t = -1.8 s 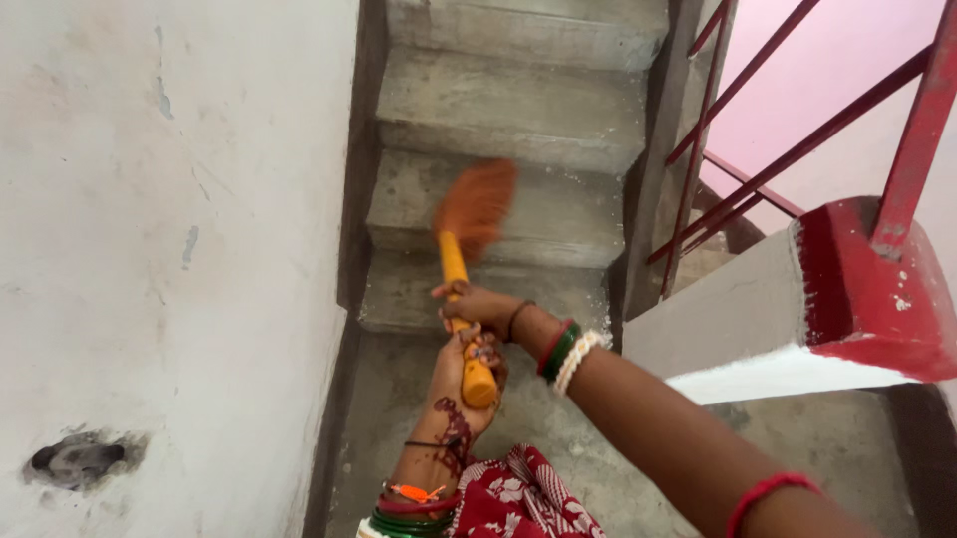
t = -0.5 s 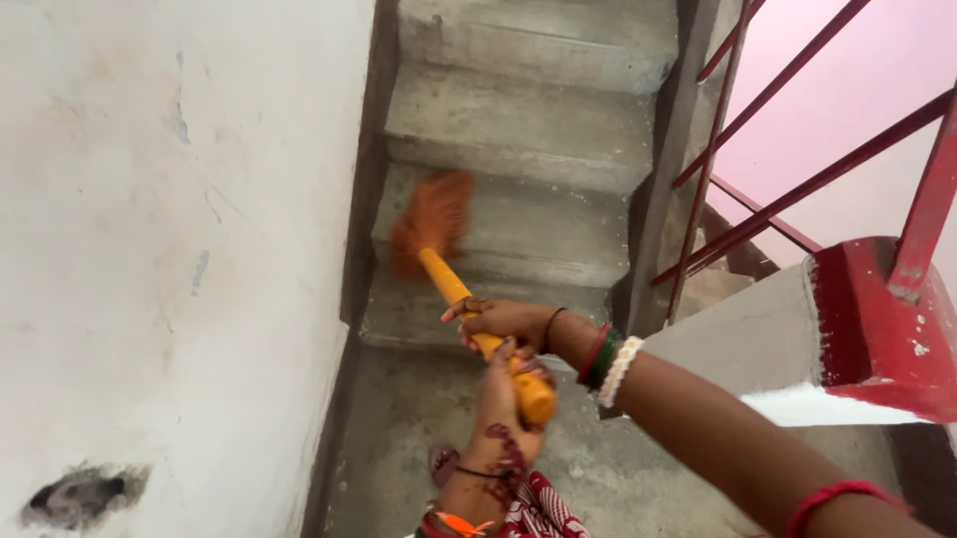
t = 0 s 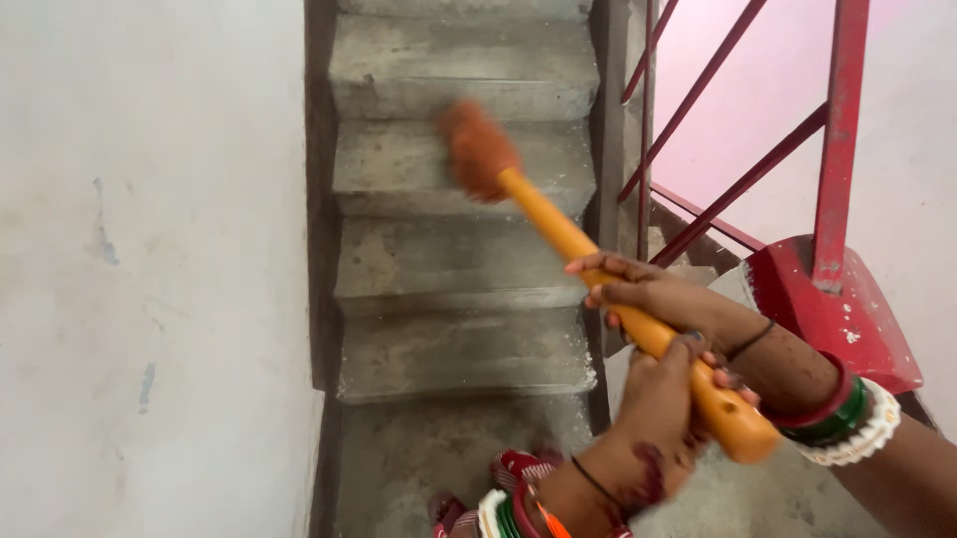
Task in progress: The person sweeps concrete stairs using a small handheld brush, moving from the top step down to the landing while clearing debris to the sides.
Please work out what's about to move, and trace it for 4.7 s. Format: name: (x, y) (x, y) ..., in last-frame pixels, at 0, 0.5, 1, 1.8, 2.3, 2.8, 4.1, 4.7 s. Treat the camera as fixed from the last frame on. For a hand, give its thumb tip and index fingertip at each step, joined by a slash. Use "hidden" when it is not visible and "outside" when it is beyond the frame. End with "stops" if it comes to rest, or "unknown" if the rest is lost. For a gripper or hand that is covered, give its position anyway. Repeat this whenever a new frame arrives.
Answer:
orange broom with yellow-orange handle: (547, 218) (536, 194) (489, 136) (437, 164) (485, 83) (480, 179) (513, 179) (514, 83)
left hand: (697, 337)/(700, 358) (558, 247)/(557, 256) (589, 170)/(602, 179) (457, 205)/(467, 209) (505, 151)/(514, 162) (487, 218)/(500, 227) (518, 223)/(528, 226) (613, 140)/(617, 150)
right hand: (592, 297)/(569, 280) (526, 241)/(508, 232) (515, 175)/(485, 162) (412, 209)/(409, 194) (463, 137)/(452, 109) (456, 213)/(452, 205) (494, 214)/(483, 211) (528, 131)/(509, 127)

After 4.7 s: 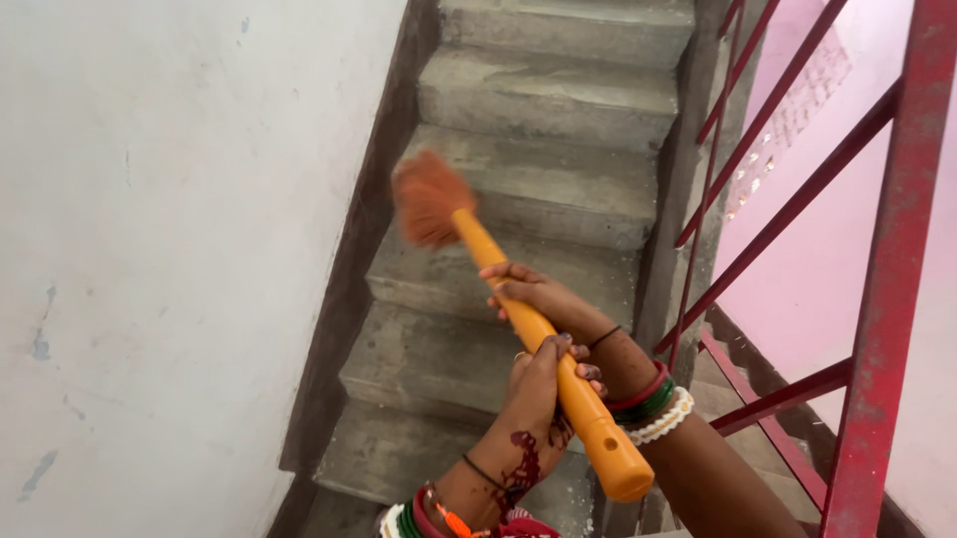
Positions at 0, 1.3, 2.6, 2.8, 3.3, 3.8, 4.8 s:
orange broom with yellow-orange handle: (481, 247) (514, 152) (538, 178) (502, 183) (383, 168) (557, 186) (475, 147)
left hand: (565, 336)/(569, 347) (494, 214)/(494, 226) (480, 220)/(479, 232) (456, 212)/(459, 222) (470, 215)/(481, 222) (582, 281)/(582, 287) (578, 291)/(570, 288)
right hand: (502, 291)/(487, 280) (507, 187)/(515, 173) (517, 206)/(515, 202) (487, 208)/(484, 205) (413, 201)/(404, 203) (561, 224)/(551, 222) (502, 204)/(498, 197)

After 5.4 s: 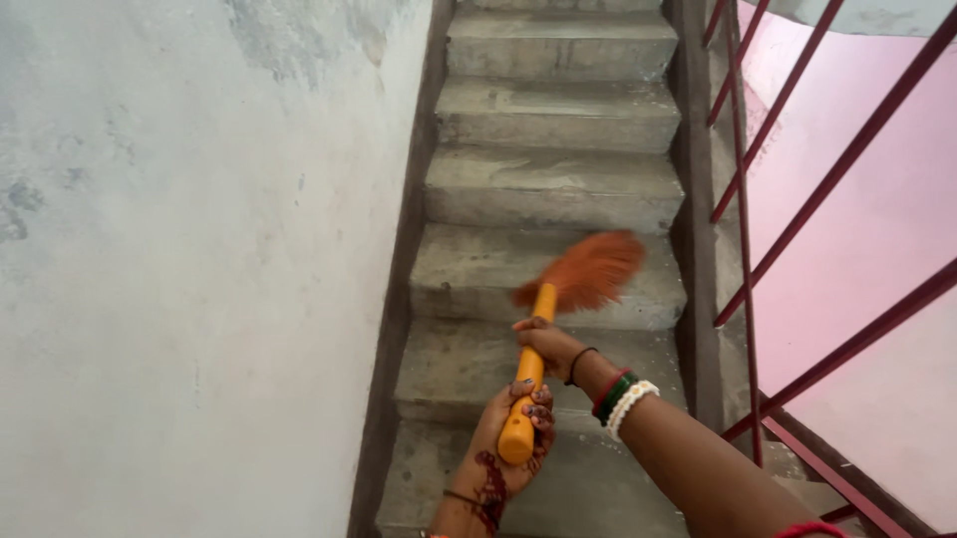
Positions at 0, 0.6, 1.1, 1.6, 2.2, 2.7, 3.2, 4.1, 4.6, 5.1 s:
orange broom with yellow-orange handle: (544, 305) (564, 339) (607, 328) (478, 346) (712, 218) (582, 190) (522, 143) (477, 151) (665, 127) (560, 208)
left hand: (529, 380)/(533, 391) (802, 484)/(775, 467) (591, 396)/(597, 408) (626, 421)/(641, 431) (788, 349)/(788, 366) (613, 235)/(614, 245) (707, 225)/(719, 243) (562, 200)/(571, 208) (789, 263)/(788, 274) (581, 290)/(585, 300)
right hand: (518, 339)/(514, 328) (612, 393)/(587, 381) (570, 356)/(566, 347) (516, 388)/(497, 378) (697, 274)/(680, 261) (573, 221)/(565, 220) (573, 178)/(554, 184) (493, 198)/(480, 201) (698, 185)/(680, 190) (549, 253)/(539, 253)

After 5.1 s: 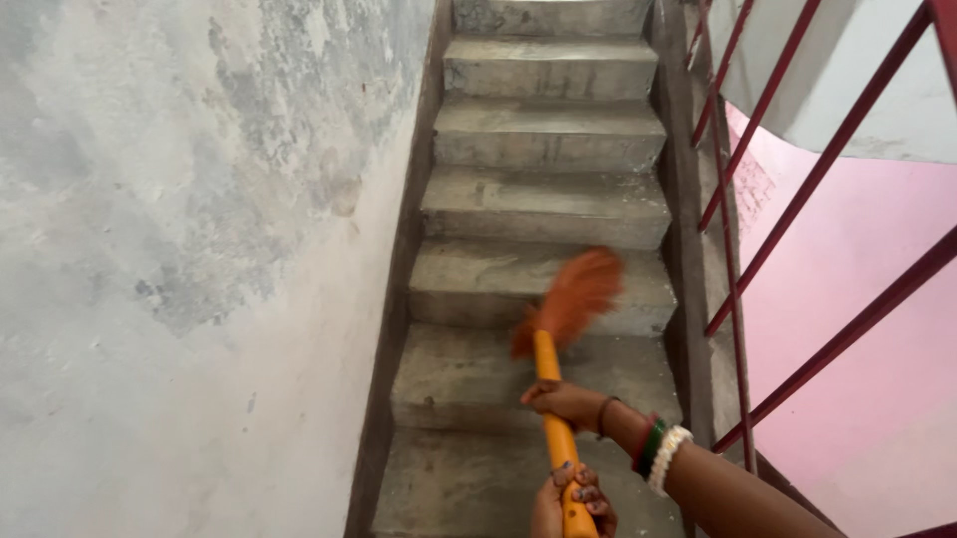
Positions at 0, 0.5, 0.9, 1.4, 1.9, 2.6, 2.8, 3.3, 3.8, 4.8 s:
orange broom with yellow-orange handle: (546, 357) (523, 325) (647, 358) (481, 360) (610, 320) (469, 323) (450, 329) (661, 352) (508, 364) (619, 386)
left hand: (568, 463)/(573, 477) (694, 464)/(693, 464) (664, 470)/(654, 485) (555, 471)/(559, 484) (707, 493)/(696, 482) (514, 410)/(526, 425) (580, 416)/(587, 419) (742, 496)/(729, 501) (587, 475)/(594, 492) (677, 511)/(677, 524)
right hand: (534, 405)/(525, 400) (560, 385)/(542, 376) (626, 395)/(616, 384) (493, 410)/(480, 402) (621, 387)/(608, 374) (470, 366)/(460, 361) (487, 375)/(472, 369) (667, 408)/(652, 399) (518, 415)/(504, 407) (616, 438)/(600, 423)

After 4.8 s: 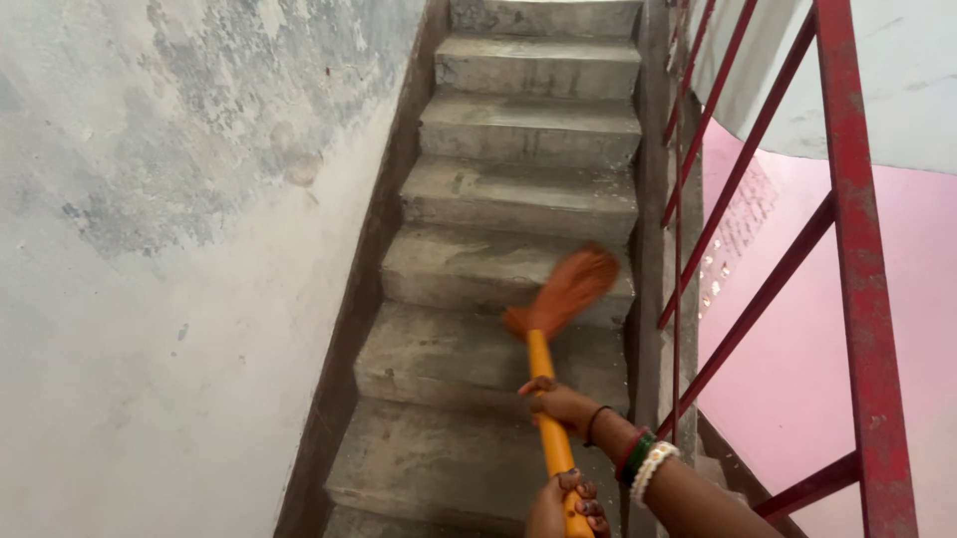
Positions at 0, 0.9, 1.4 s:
orange broom with yellow-orange handle: (538, 356) (582, 207) (460, 173)
left hand: (574, 471)/(571, 483) (575, 292)/(575, 299) (492, 220)/(496, 230)
right hand: (532, 405)/(522, 391) (564, 248)/(557, 240) (465, 209)/(460, 210)

